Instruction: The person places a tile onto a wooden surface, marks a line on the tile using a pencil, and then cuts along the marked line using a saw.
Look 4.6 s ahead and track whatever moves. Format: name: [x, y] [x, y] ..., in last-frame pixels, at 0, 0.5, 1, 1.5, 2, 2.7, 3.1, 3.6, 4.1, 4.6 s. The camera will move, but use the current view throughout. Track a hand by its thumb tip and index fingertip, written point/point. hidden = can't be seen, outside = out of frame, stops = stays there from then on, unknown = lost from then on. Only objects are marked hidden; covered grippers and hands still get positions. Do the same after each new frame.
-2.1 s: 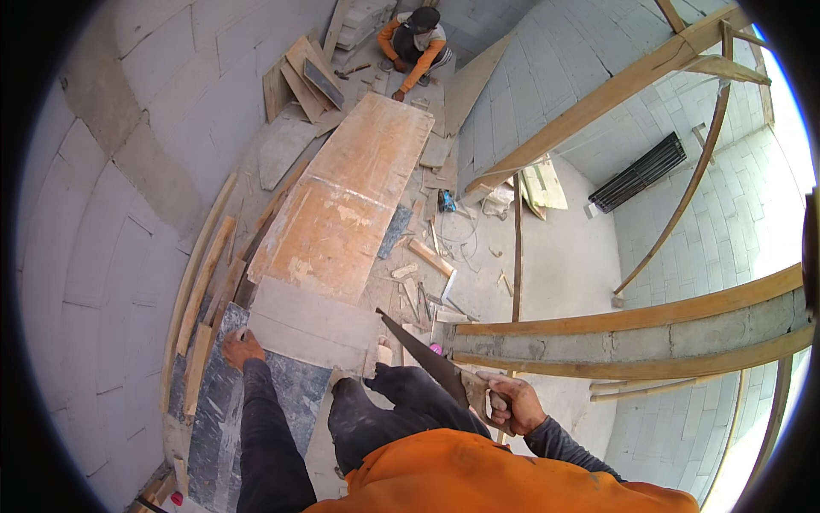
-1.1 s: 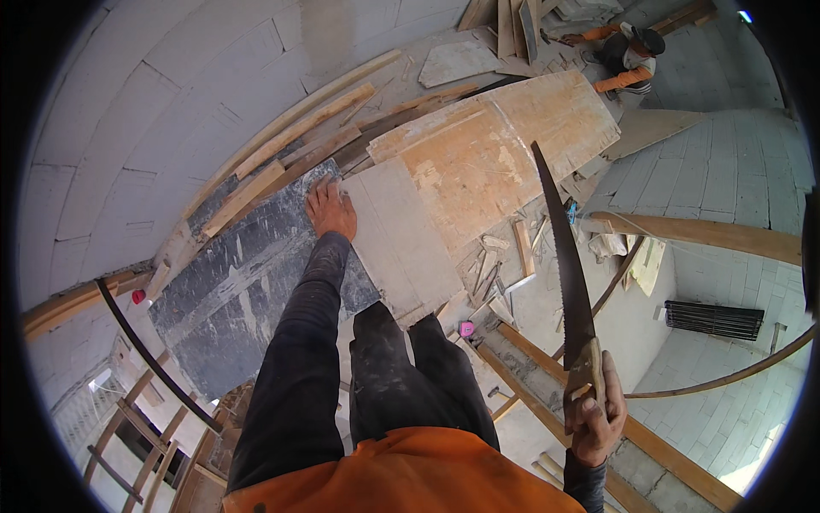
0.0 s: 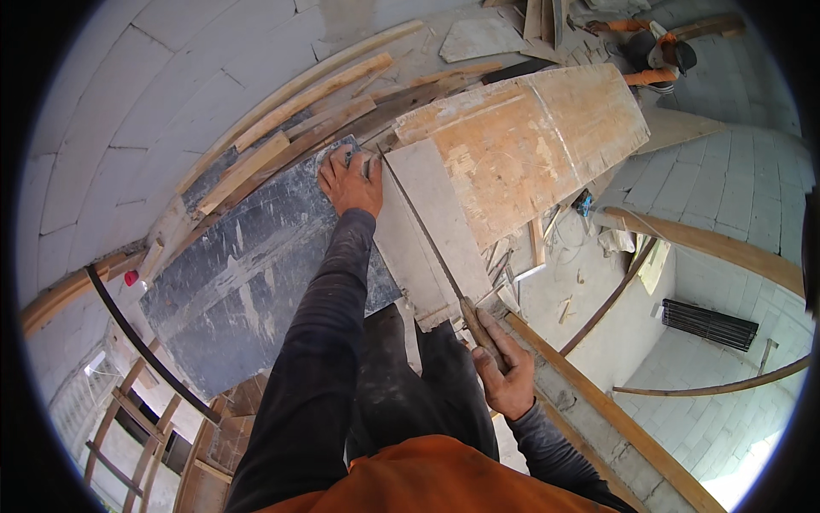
hand saw with wooden handle: [445, 267] [422, 233] [393, 176] [409, 208] [417, 223] [438, 260] [424, 194] [401, 189] stops
light grey tile: [429, 231] [420, 232] [408, 234] [421, 250] [417, 248] [430, 264] [436, 272] [418, 252] [424, 274] [431, 292]
left hand: [374, 162]/[364, 158] [372, 164]/[363, 160] [375, 172]/[367, 163] [386, 196]/[377, 180] [416, 289]/[391, 214] unknown
right hand: [477, 350]/[484, 314] [459, 301]/[461, 272] [415, 226]/[423, 194] [431, 261]/[436, 230] [442, 282]/[442, 249] [455, 309]/[454, 278] [440, 243]/[447, 218] [412, 235]/[418, 205] [420, 231]/[417, 203] [417, 228]/[415, 201]

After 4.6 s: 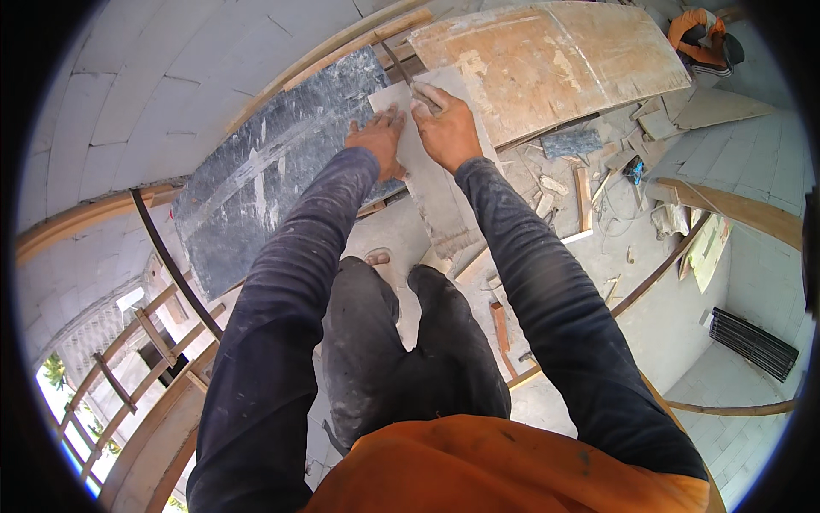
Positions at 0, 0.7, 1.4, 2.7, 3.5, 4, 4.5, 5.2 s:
hand saw with wooden handle: [404, 74] [421, 103] [406, 78] [409, 73] [419, 103] [432, 126] [432, 129] [424, 109]
light grey tile: [433, 180] [435, 167] [425, 143] [443, 125] [447, 101] [442, 132] stops
left hand: [400, 175]/[402, 112] [327, 106]/[328, 85] [405, 104]/[400, 87] [408, 103]/[405, 96] [426, 76]/[417, 67] [435, 97]/[424, 82] stops
right hand: [416, 105]/[419, 88] [418, 114]/[421, 94] [422, 113]/[432, 95] [421, 117]/[432, 98] [412, 120]/[424, 99] [442, 178]/[451, 146] [441, 177]/[452, 152] [439, 147]/[447, 126]

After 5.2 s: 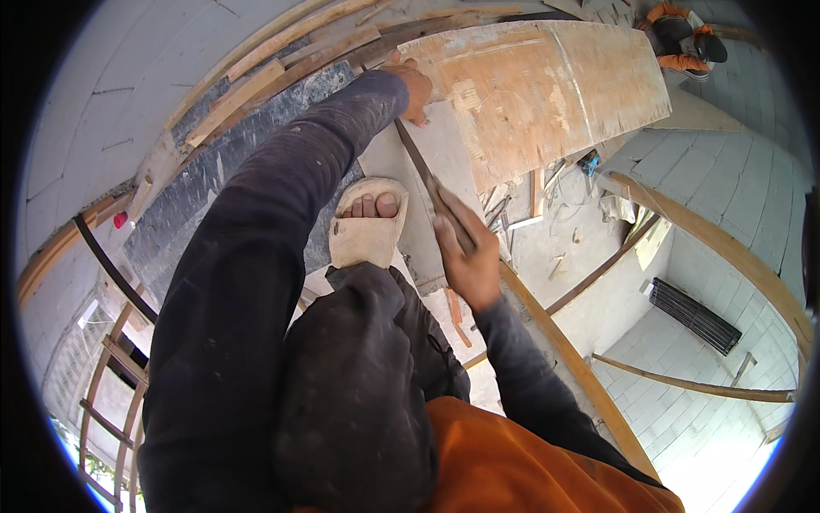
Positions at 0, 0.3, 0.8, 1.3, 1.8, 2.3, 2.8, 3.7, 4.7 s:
hand saw with wooden handle: [424, 174] [442, 229] [444, 233] [447, 241] [441, 240] [446, 250] [421, 181] [455, 268] [455, 272]
right hand: [441, 227]/[447, 196] [457, 294]/[464, 257] [457, 299]/[463, 261] [465, 314]/[474, 278] [460, 307]/[466, 272] [466, 325]/[471, 291] [422, 211]/[436, 182] [478, 341]/[484, 311] [476, 344]/[486, 312]

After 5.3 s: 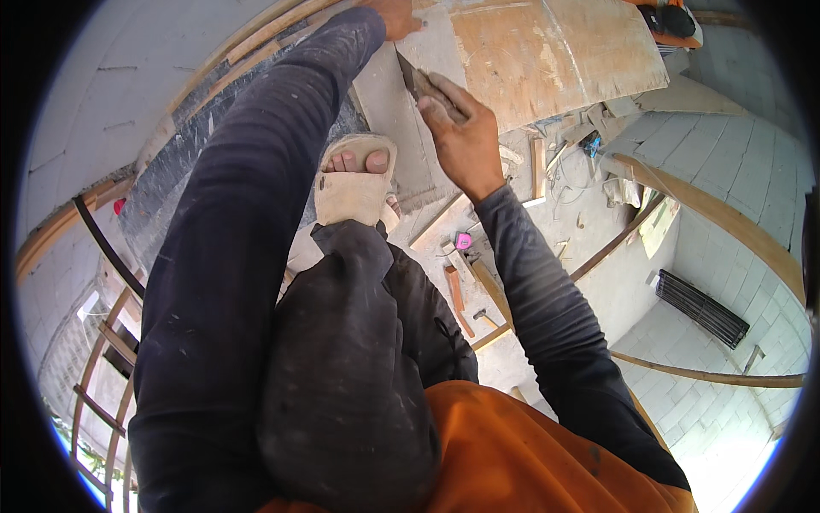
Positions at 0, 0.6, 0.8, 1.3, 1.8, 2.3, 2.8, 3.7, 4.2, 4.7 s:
hand saw with wooden handle: [420, 85] [408, 81] [407, 73] [446, 148] [446, 158] [448, 167] [453, 178] [430, 140] [427, 137] [422, 120]
light grey tile: [404, 103] [404, 80] [402, 80] [419, 100] [407, 100] [409, 98] [409, 99] [407, 100] [405, 99] [401, 95]
left hand: [416, 33]/[395, 14] [395, 38]/[379, 4] [393, 40]/[371, 26] [396, 39]/[375, 26] [388, 41]/[367, 26] [387, 39]/[365, 23] [386, 40]/[364, 20] [385, 39]/[362, 21] [387, 40]/[361, 24] [376, 41]/[351, 24]
right hand: [426, 103]/[433, 80] [411, 105]/[419, 81] [408, 93]/[416, 74] [471, 224]/[477, 184] [465, 218]/[472, 176] [471, 231]/[476, 189] [474, 246]/[480, 205] [446, 184]/[453, 156] [442, 183]/[449, 153] [426, 139]/[431, 115]

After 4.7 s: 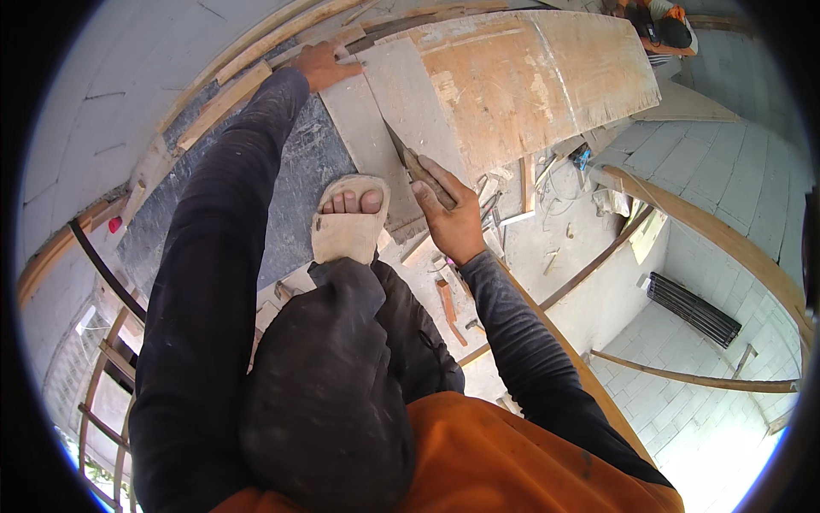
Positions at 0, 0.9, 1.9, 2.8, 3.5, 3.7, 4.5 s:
hand saw with wooden handle: [413, 163] [401, 122] [409, 162] [408, 135] [441, 237] [414, 170] [446, 250]
light grey tile: [391, 123] [384, 93] [384, 104] [391, 95] [388, 103] [389, 102] [382, 102]
left hand: [365, 70]/[339, 48] [364, 57]/[330, 18] [359, 70]/[324, 30] [367, 68]/[333, 26] [358, 68]/[321, 28] [363, 67]/[326, 27] [348, 66]/[314, 24]
right hand: [417, 184]/[421, 156] [396, 139]/[400, 113] [423, 216]/[429, 185] [412, 169]/[417, 144] [452, 290]/[460, 252] [431, 214]/[436, 187] [465, 310]/[471, 275]

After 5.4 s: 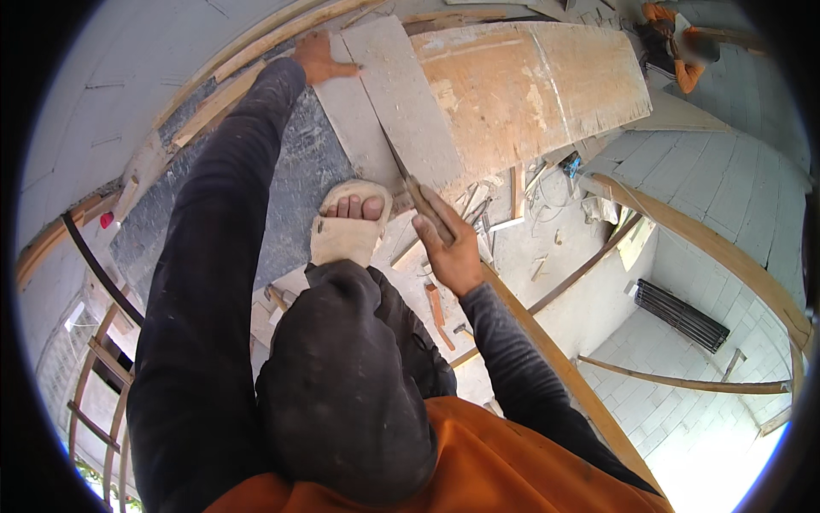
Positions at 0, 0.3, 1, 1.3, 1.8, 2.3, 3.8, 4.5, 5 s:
hand saw with wooden handle: [411, 182] [447, 257] [434, 229] [449, 275] [448, 263] [452, 264] [421, 183] [548, 309] [536, 308]
light grey tile: [384, 105] [389, 111] [391, 106] [381, 102] [384, 102] [383, 103] [406, 101] stops
narrow light grey tile strip: hidden hidden hidden hidden hidden hidden [354, 103] [156, 200] [146, 237]
left hand: [359, 67]/[326, 26] [364, 73]/[329, 29] [361, 70]/[330, 23] [349, 71]/[317, 24] [351, 71]/[316, 25] [350, 71]/[316, 25] [352, 52]/[317, 3] [86, 231]/[86, 239] [83, 274]/[79, 281]
right hand: [417, 220]/[425, 187] [463, 330]/[473, 297] [442, 282]/[450, 253] [465, 332]/[470, 299] [458, 316]/[464, 282] [462, 319]/[468, 282] [425, 202]/[431, 181] [584, 356]/[584, 319] [567, 328]/[562, 294]

